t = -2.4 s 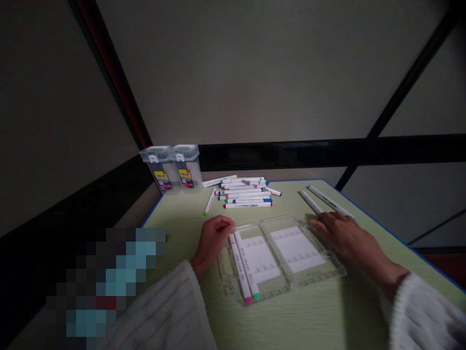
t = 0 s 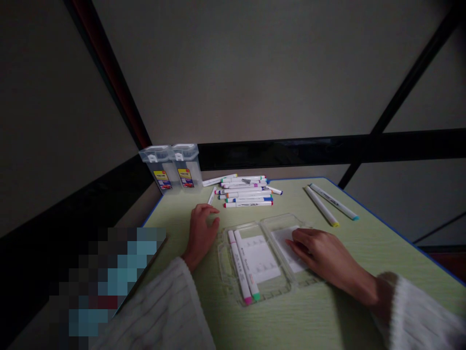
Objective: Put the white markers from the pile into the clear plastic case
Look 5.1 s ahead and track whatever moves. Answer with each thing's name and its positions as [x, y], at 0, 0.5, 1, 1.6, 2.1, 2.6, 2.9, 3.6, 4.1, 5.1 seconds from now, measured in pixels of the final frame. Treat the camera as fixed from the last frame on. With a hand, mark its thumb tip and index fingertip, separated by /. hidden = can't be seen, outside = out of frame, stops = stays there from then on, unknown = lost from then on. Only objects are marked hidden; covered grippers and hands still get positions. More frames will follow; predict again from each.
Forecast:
white marker with lime green cap: [211, 198] [210, 200] [210, 200] [210, 201] [209, 201] [207, 201] [207, 202] [206, 201] [207, 203] [208, 209]
left hand: [215, 218]/[219, 213] [215, 223]/[213, 211] [216, 224]/[214, 213] [216, 223]/[213, 213] [212, 222]/[212, 214] [206, 221]/[210, 213] [201, 219]/[208, 212] [202, 211]/[207, 204] [202, 210]/[207, 204] [208, 214]/[209, 206]

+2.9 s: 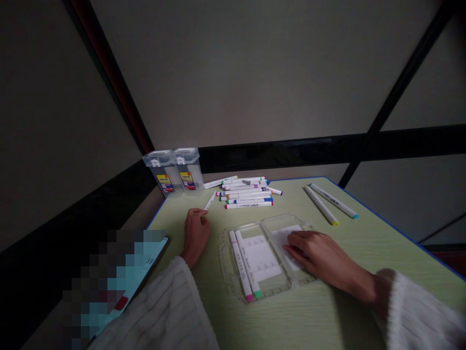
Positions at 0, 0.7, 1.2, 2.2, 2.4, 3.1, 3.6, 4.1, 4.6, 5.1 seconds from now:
white marker with lime green cap: [208, 203] [207, 202] [208, 204] [209, 210] [209, 209] [213, 206] [217, 208] [226, 211] [236, 214] [244, 217]
left hand: [203, 220]/[210, 213] [203, 213]/[208, 205] [204, 211]/[208, 206] [209, 215]/[210, 207] [209, 215]/[211, 207] [212, 217]/[213, 212] [216, 220]/[218, 216] [223, 226]/[226, 221] [230, 233]/[234, 229] [233, 237]/[237, 233]

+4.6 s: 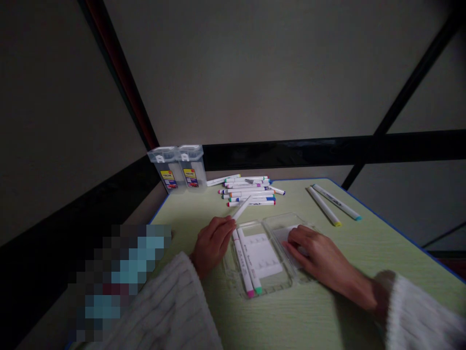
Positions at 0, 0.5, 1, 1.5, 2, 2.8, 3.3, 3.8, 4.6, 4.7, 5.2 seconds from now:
white marker with lime green cap: [240, 210] [248, 213] [257, 217] [261, 226] [265, 234] [266, 235] [265, 244] [265, 253] [283, 279] [281, 279] [273, 260]
left hand: [233, 230]/[237, 225] [236, 233]/[240, 230] [236, 236]/[240, 235] [239, 240]/[247, 237] [244, 244]/[253, 238] [244, 236]/[246, 235] [244, 237]/[247, 230] [243, 235]/[247, 224] [255, 251]/[260, 239] [255, 251]/[262, 239] [252, 249]/[258, 237]
right hand: [287, 243]/[291, 252] [288, 242]/[290, 250] [291, 238]/[289, 237] [292, 236]/[287, 213] [290, 240]/[282, 229] [289, 244]/[281, 240] [292, 264]/[278, 257] [287, 276]/[269, 268] [279, 277]/[265, 271] [281, 276]/[265, 271] [283, 266]/[260, 247]

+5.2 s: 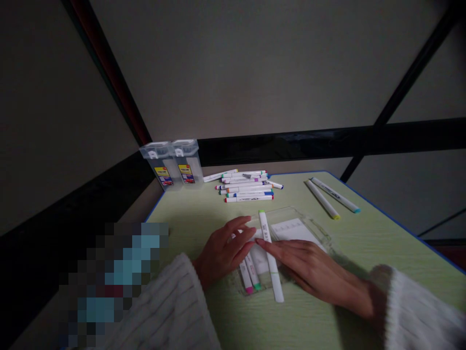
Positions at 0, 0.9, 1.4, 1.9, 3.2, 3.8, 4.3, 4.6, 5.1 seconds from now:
white marker with lime green cap: [271, 256] [269, 236] [274, 226] [273, 222] [262, 240] [259, 234] [255, 243] stops
left hand: [249, 245]/[255, 234] [270, 269]/[276, 266] [256, 252]/[262, 247] [251, 240]/[258, 235] [241, 228]/[245, 229] [242, 224]/[240, 218] [240, 220]/[234, 214] [240, 222]/[237, 215] [244, 232]/[242, 217]
right hand: [281, 262]/[257, 244] [281, 254]/[261, 227] [284, 249]/[264, 222] [286, 241]/[275, 214] [282, 259]/[277, 263] [282, 261]/[279, 267] [276, 275]/[263, 268] [272, 281]/[260, 267] [264, 282]/[254, 248]

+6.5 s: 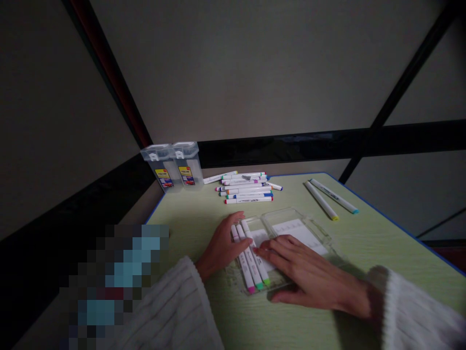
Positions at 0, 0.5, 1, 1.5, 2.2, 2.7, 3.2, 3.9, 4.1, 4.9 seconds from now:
left hand: [247, 241]/[245, 216] [247, 240]/[243, 214] [246, 241]/[245, 217] [247, 247]/[249, 223] [248, 247]/[251, 227] [246, 247]/[252, 227] [246, 244]/[251, 227] [237, 228]/[239, 211] [235, 224]/[236, 207] [217, 208]/[216, 219]
right hand: [272, 301]/[255, 254] [270, 298]/[254, 254] [269, 297]/[253, 254] [272, 298]/[252, 252] [273, 296]/[253, 256] [272, 295]/[254, 259] [270, 293]/[253, 259] [269, 290]/[253, 258] [269, 291]/[252, 256] [278, 283]/[273, 264]

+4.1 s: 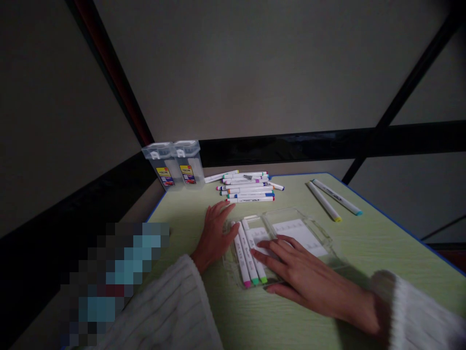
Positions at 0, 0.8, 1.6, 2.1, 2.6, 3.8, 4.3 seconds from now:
left hand: [235, 224]/[236, 206] [217, 208]/[216, 219] [219, 204]/[217, 203] [230, 209]/[231, 196] [234, 210]/[235, 203] [232, 210]/[236, 212] [232, 212]/[236, 212]
right hand: [268, 292]/[252, 256] [278, 284]/[273, 265] [280, 265]/[285, 280] [282, 266]/[285, 279] [280, 271]/[287, 286] [276, 276]/[286, 290] [276, 277]/[286, 290]

